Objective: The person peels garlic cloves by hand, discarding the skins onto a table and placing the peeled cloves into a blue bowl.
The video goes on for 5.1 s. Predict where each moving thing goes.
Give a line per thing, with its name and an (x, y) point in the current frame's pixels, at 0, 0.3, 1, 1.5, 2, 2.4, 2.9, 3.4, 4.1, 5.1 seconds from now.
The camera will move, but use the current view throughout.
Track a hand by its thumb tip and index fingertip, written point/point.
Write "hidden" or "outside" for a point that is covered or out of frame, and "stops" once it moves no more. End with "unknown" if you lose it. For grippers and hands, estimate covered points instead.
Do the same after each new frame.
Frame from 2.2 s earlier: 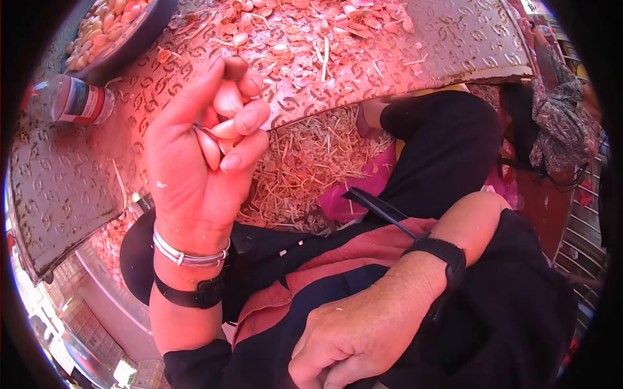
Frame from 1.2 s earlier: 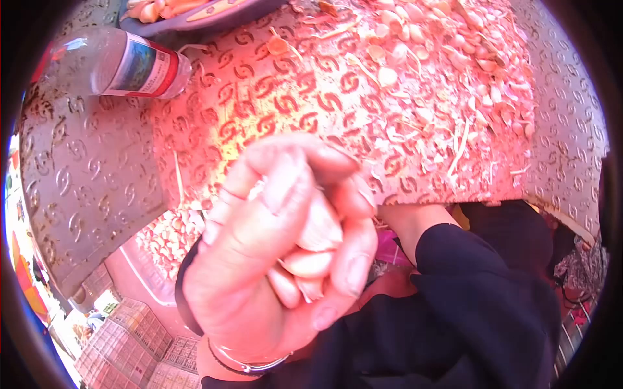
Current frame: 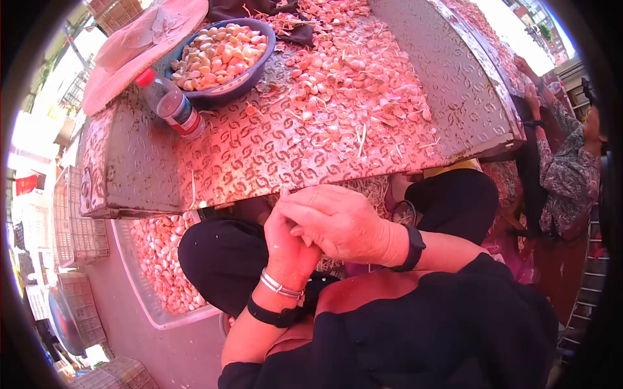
handful of garlic cloves: (178, 237) (164, 262) hidden hidden hidden hidden hidden hidden hidden hidden
garlic clove: hidden hidden hidden hidden hidden (319, 97) (292, 111) (278, 102) hidden hidden
garlic clove: hidden hidden hidden hidden hidden hidden hidden hidden (344, 64) (396, 124)
left hand: (278, 191)/(303, 190) (140, 244)/(154, 236) (134, 237)/(140, 229) (273, 107)/(278, 107) (303, 115)/(306, 112) (295, 96)/(314, 97) (274, 95)/(296, 94) (280, 95)/(290, 88) (300, 89)/(306, 86) unknown
right hand: (301, 222)/(289, 205) (327, 124)/(323, 120) (308, 113)/(301, 110) (321, 120)/(319, 118) (338, 101)/(335, 99) (319, 86)/(307, 85) (315, 88)/(308, 85) (324, 121)/(319, 117) (355, 63)/(343, 55) (400, 125)/(387, 118)

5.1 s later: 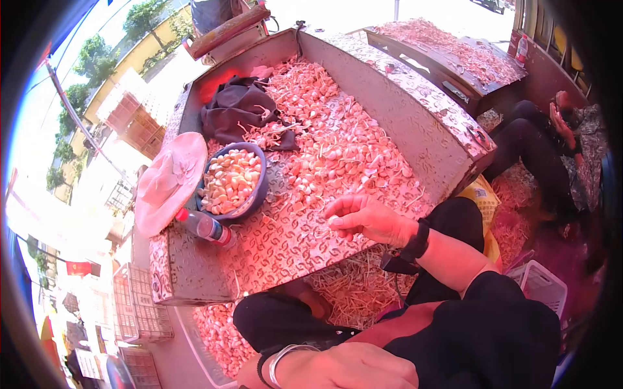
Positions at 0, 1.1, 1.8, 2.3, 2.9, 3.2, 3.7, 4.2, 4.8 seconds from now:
left hand: outside (291, 207)/(296, 207) (282, 206)/(289, 206) (287, 205)/(292, 204) (285, 206)/(290, 204) (268, 203)/(276, 200) (270, 203)/(277, 202) (292, 205)/(296, 208) (287, 210)/(291, 213)
right hand: (335, 222)/(327, 220) (337, 258)/(314, 281) (309, 162)/(304, 160) (316, 182)/(316, 185) (317, 177)/(314, 178) (318, 196)/(316, 189) (316, 204)/(311, 200) (309, 211)/(308, 209) (329, 192)/(330, 185)

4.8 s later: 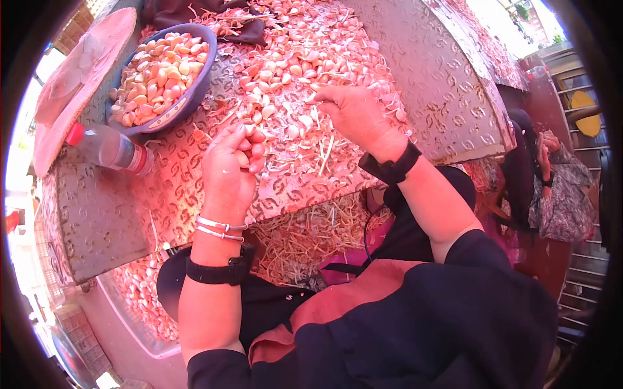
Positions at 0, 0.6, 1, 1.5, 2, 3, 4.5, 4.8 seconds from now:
handful of garlic cloves: (242, 158) hidden hidden hidden hidden hidden (219, 157) (222, 151)
left hand: (242, 127)/(249, 133) (249, 124)/(256, 121) (250, 126)/(259, 121) (257, 127)/(267, 126) (245, 121)/(253, 115) (224, 129)/(236, 125) (213, 127)/(218, 114) (219, 122)/(224, 108)
right hand: (313, 111)/(313, 102) (305, 127)/(307, 122) (304, 132)/(300, 127) (278, 116)/(273, 127) (283, 96)/(281, 92) (251, 90)/(242, 94) (328, 64)/(327, 51) (299, 78)/(309, 49)

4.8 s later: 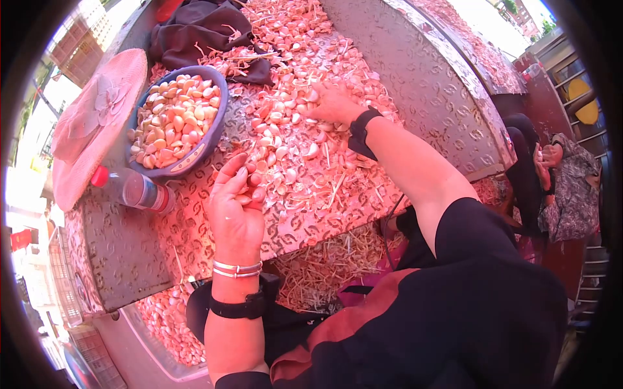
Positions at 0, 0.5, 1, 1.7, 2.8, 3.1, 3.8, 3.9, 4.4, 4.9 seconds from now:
handful of garlic cloves: (243, 196) (223, 203) (213, 203) hidden hidden hidden hidden hidden hidden hidden
left hand: (239, 170)/(242, 157) (211, 175)/(220, 165) (199, 173)/(208, 165) (231, 166)/(242, 161) (272, 202)/(268, 191) (277, 198)/(275, 194) (253, 173)/(263, 177) (254, 175)/(264, 179) (246, 179)/(260, 177) (278, 199)/(279, 201)
right hand: (307, 117)/(314, 86) (311, 155)/(305, 125) (296, 126)/(282, 115) (271, 124)/(256, 125) (278, 134)/(273, 131) (280, 140)/(278, 139) (256, 161)/(249, 162) (254, 167)/(248, 166) (245, 182)/(237, 180) (262, 135)/(251, 137)

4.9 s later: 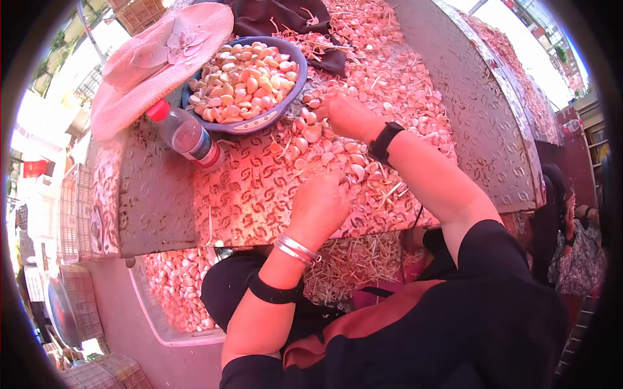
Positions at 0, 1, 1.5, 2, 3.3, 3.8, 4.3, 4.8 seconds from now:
left hand: (344, 183)/(342, 185) (335, 159)/(343, 163) (330, 161)/(336, 162) (372, 198)/(373, 201) (324, 153)/(319, 153) (328, 156)/(334, 158) (322, 160)/(327, 158) (319, 156)/(322, 154)
right hand: (332, 121)/(321, 119) (333, 117)/(324, 115) (270, 61)/(270, 49) (308, 117)/(308, 111) (333, 152)/(327, 143) (338, 162)/(335, 158) (332, 163)/(322, 157) (326, 159)/(321, 156)

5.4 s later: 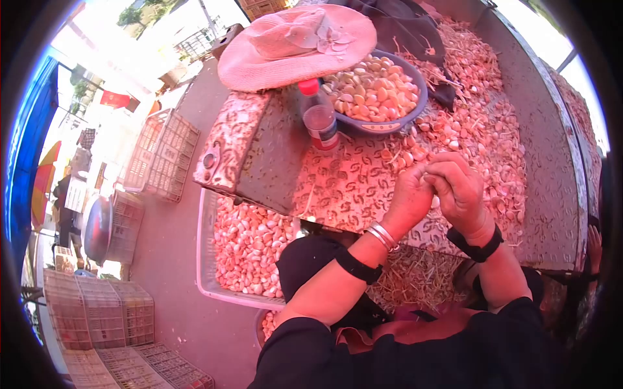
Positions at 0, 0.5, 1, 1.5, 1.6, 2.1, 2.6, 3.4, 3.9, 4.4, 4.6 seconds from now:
garlic clove: (424, 177) (438, 166) (434, 141) hidden hidden hidden hidden hidden hidden hidden hidden
left hand: (434, 174)/(439, 173) (424, 164)/(427, 171) (434, 193)/(434, 196) (441, 239)/(442, 240) (442, 244)/(444, 245) (462, 233)/(469, 234) (461, 226)/(465, 226) (465, 203)/(466, 205) (470, 205)/(469, 210) (467, 195)/(469, 203) (464, 194)/(467, 202)
right hand: (435, 175)/(434, 171) (449, 153)/(438, 157) (439, 132)/(435, 136) (488, 152)/(486, 144) (504, 185)/(504, 177) (485, 222)/(485, 216) (486, 205)/(485, 198) (477, 209)/(480, 205) (472, 209)/(469, 203) (486, 205)/(477, 203) (479, 218)/(480, 211)

